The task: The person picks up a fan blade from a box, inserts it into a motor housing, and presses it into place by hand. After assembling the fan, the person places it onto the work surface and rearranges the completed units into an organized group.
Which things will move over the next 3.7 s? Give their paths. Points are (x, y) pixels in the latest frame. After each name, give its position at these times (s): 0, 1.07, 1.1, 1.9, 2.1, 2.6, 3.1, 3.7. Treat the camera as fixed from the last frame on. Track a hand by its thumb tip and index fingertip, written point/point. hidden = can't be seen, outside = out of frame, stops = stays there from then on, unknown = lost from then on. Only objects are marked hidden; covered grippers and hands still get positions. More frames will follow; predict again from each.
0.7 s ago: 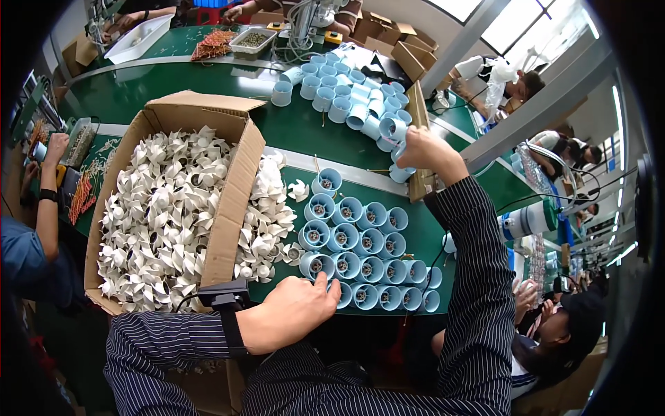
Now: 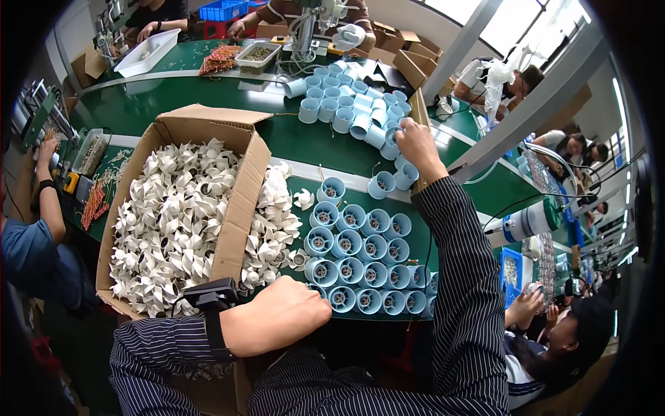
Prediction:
left hand: (309, 316)/(305, 315) (344, 323)/(306, 315) (344, 323)/(307, 315) (340, 325)/(307, 316) stops
right hand: (398, 134)/(404, 130) (393, 175)/(392, 172) (393, 174)/(392, 170) (401, 172)/(393, 168) (399, 176)/(394, 173) (399, 173)/(396, 172) (398, 170)/(399, 169) (398, 175)/(399, 173)

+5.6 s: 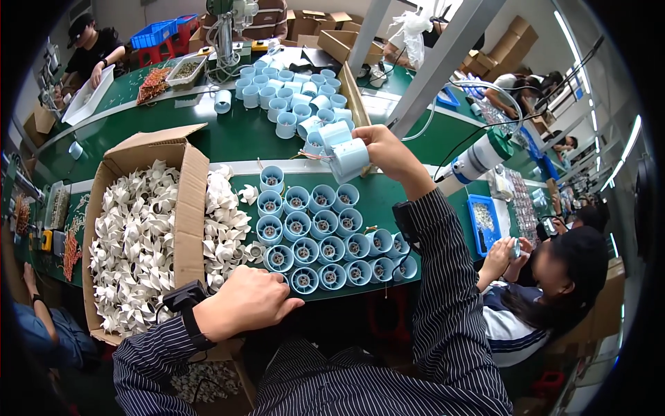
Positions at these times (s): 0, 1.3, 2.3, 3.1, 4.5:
pair of light blue motor housings: (344, 151) (373, 209) (369, 210) (369, 210) hidden
light blue motor housing: hidden hidden (339, 128) (334, 142) (313, 168)
right hand: (350, 155)/(340, 149) (378, 213)/(378, 203) (346, 154)/(336, 137) (342, 128)/(328, 120) (310, 160)/(300, 145)

